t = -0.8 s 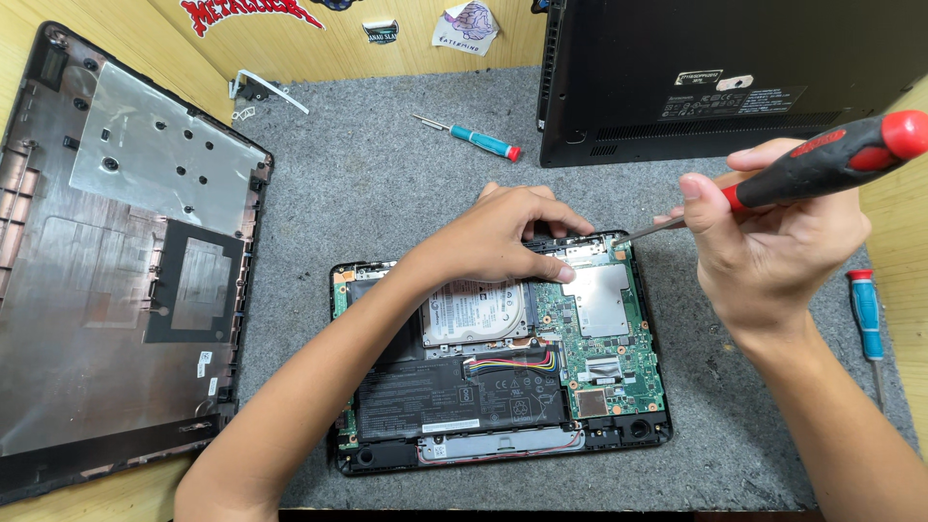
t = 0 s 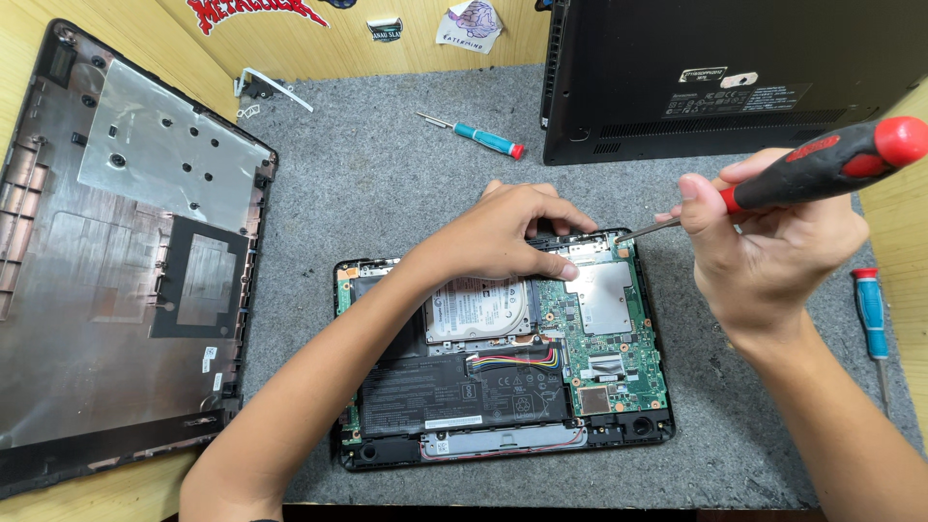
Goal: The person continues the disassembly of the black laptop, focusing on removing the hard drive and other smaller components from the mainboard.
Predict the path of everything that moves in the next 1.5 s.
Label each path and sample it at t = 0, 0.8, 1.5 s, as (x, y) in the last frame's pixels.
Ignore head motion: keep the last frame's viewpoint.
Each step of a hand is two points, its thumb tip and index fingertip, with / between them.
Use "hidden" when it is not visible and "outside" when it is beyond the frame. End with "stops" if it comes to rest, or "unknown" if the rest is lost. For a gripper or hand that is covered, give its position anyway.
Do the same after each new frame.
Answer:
large red and black screwdriver: (771, 187) (707, 147) hidden
left hand: (575, 282)/(597, 233) (658, 81)/(695, 40) (807, 141)/(848, 84)
right hand: (688, 171)/(728, 178) (647, 159)/(658, 161) (691, 183)/(720, 222)

